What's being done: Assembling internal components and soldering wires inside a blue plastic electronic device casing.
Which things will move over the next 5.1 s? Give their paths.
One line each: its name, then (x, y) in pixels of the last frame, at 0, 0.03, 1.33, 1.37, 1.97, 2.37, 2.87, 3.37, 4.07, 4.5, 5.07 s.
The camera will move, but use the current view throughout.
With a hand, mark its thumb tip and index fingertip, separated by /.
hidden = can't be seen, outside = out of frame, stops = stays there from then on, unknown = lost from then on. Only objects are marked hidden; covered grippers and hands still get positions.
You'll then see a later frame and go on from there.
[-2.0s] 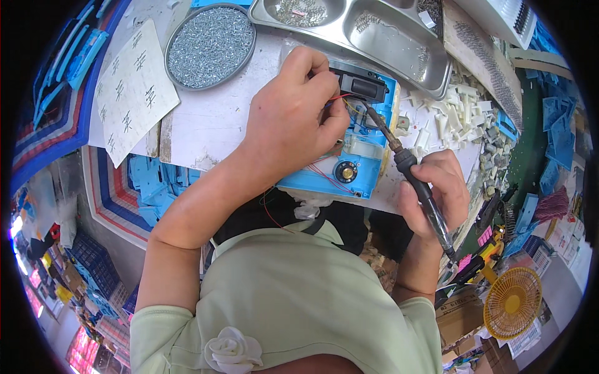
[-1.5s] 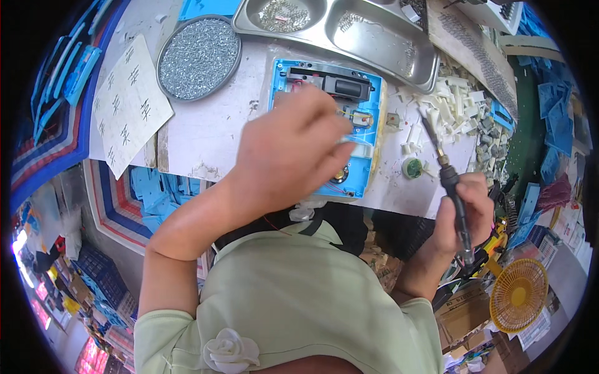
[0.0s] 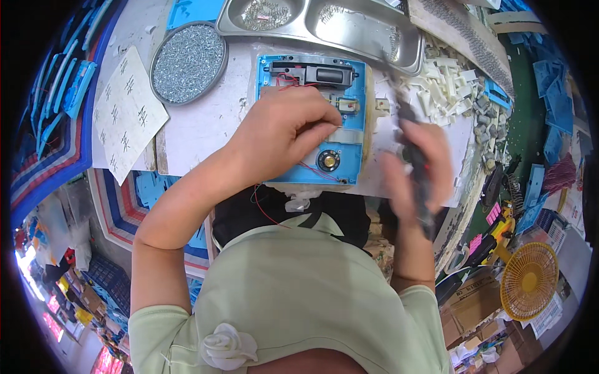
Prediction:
black soldering iron: (411, 140) (428, 140) (347, 148) (345, 148) (347, 151) (404, 159) (358, 182) (376, 176) (416, 192) (450, 194) (431, 189)
left hand: (324, 126)/(328, 122) (321, 127)/(327, 123) (315, 141)/(320, 129) (315, 141)/(320, 129) (319, 141)/(321, 129) (321, 144)/(323, 135) (312, 140)/(315, 129) (308, 138)/(313, 126) (310, 150)/(317, 139) (303, 143)/(312, 138) (312, 148)/(319, 142)
right hand: (378, 148)/(393, 120) (401, 161)/(420, 136) (327, 168)/(330, 143) (328, 167)/(330, 143) (327, 176)/(331, 141) (363, 179)/(398, 150) (333, 185)/(350, 156) (348, 174)/(372, 145) (399, 196)/(400, 177) (435, 191)/(440, 173) (427, 200)/(431, 180)

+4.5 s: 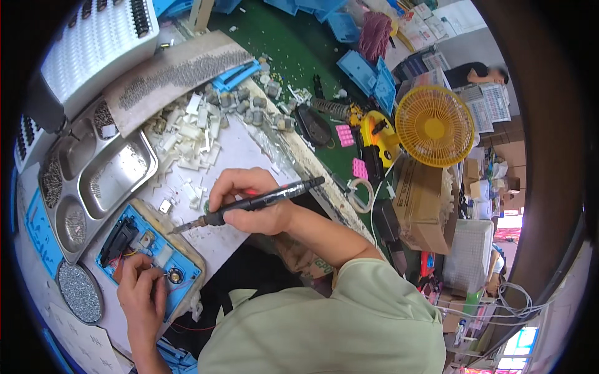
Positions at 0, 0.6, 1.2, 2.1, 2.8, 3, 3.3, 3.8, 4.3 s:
black soldering iron: (241, 207) (175, 257) (170, 263) (171, 261) (165, 267) (165, 262) (170, 256) (177, 253) (169, 265)
right hand: (228, 222)/(217, 209) (224, 238)/(214, 223) (209, 245)/(197, 234) (209, 238)/(199, 227) (200, 246)/(190, 237) (196, 242)/(188, 230) (201, 234)/(195, 221) (213, 229)/(205, 217) (205, 244)/(195, 232)

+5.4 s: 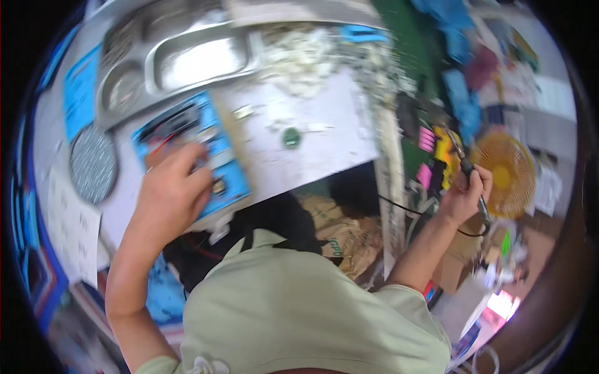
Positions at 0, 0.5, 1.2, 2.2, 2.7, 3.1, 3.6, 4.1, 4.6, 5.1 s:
black soldering iron: (468, 170) (462, 147) (436, 118) stops
left hand: (203, 185)/(204, 178) (198, 189)/(205, 167) (204, 191)/(205, 171) (209, 169)/(206, 139) (214, 168)/(211, 139) (181, 171)/(173, 142) (193, 184)/(191, 172) (199, 198)/(201, 182) (197, 204)/(203, 188) (196, 201)/(203, 182)
right hand: (472, 172)/(473, 170) (464, 137)/(462, 133) (221, 130)/(232, 120) (228, 128)/(238, 128) (228, 126)/(240, 129) (230, 132)/(236, 122) (224, 125)/(228, 122) (370, 35)/(370, 32) outside (438, 37)/(434, 39)

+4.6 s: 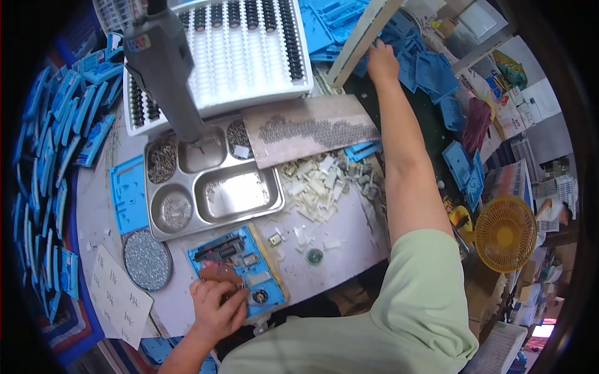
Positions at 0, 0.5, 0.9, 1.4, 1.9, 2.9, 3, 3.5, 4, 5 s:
blue plastic casing cover: hidden (432, 83) (383, 134) (218, 241) (337, 187) (323, 196) (321, 196) (294, 219) (322, 211) (243, 266)
left hand: (240, 303)/(245, 293) (241, 302)/(247, 291) (281, 253)/(289, 227) (210, 291)/(200, 244) (245, 276)/(244, 265) (247, 268)/(249, 249) (249, 269)/(249, 249) (221, 297)/(199, 257) (257, 289)/(244, 265) (231, 286)/(197, 253)
right hand: (373, 53)/(366, 45) (428, 110)/(425, 112) (398, 196)/(383, 192) (281, 247)/(268, 214) (383, 218)/(368, 201) (370, 223)/(361, 203) (369, 223)/(360, 202) (335, 242)/(324, 225) (361, 234)/(347, 222) (280, 276)/(281, 241)

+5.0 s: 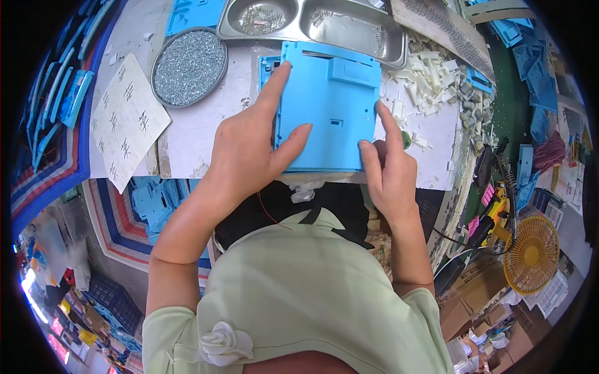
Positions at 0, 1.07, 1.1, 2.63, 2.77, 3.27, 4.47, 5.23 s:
blue plastic casing cover: (328, 108) (306, 112) stops
left hand: (297, 126)/(277, 64) (278, 172)/(263, 98) (277, 174)/(263, 99) (264, 78)/(250, 84) (272, 77)/(251, 83) (200, 64)/(185, 67) (194, 106)/(185, 110) (328, 149)/(330, 141)
right hand: (359, 144)/(381, 105) (355, 151)/(345, 109) (355, 153)/(344, 110) (367, 53)/(363, 49) (369, 51)/(364, 48) (357, 67)/(350, 57) (217, 38)/(221, 23) (371, 124)/(368, 108)

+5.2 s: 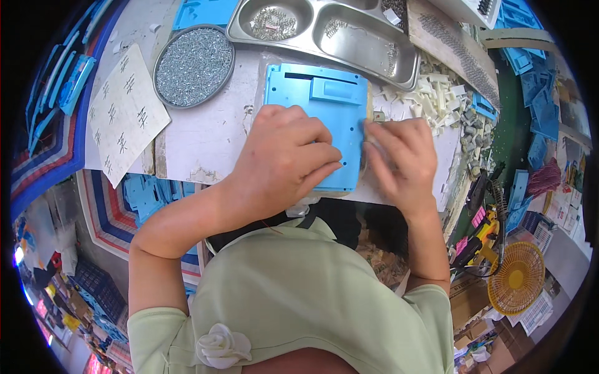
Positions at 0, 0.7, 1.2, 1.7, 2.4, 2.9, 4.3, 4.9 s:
gray electric screwdriver: hidden hidden outside (518, 225) (509, 158) (519, 189) (447, 247) (478, 169)
left hand: (328, 166)/(331, 160) (194, 73)/(189, 67) (176, 67)/(170, 69) (321, 180)/(319, 166) (206, 85)/(197, 80) (201, 68)/(189, 72) (320, 166)/(320, 156) (318, 166)/(328, 153)
right hand: (372, 144)/(372, 128) (500, 44)/(492, 26) unknown

